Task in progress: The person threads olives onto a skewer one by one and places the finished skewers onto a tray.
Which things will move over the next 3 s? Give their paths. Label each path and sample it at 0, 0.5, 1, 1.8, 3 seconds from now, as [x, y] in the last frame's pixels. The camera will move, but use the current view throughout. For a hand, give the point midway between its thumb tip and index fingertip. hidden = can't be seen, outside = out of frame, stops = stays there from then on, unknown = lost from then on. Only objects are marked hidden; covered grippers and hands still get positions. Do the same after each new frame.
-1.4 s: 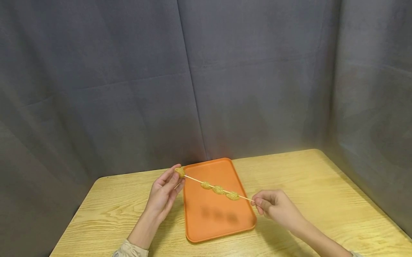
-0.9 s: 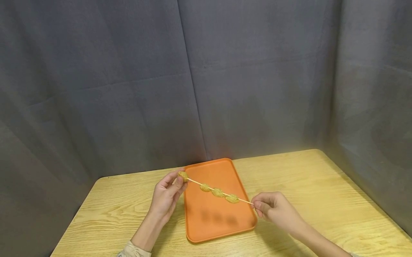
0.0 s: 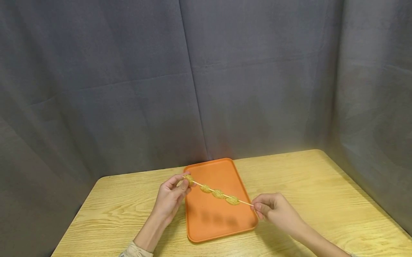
wooden skewer with green olives: [218, 193] [219, 194] [218, 194] [214, 194] [210, 182]
green olive: [189, 179] [192, 181] [194, 182] [193, 180] [200, 163]
right hand: [251, 203] [250, 204] [251, 204] [244, 210] [225, 210]

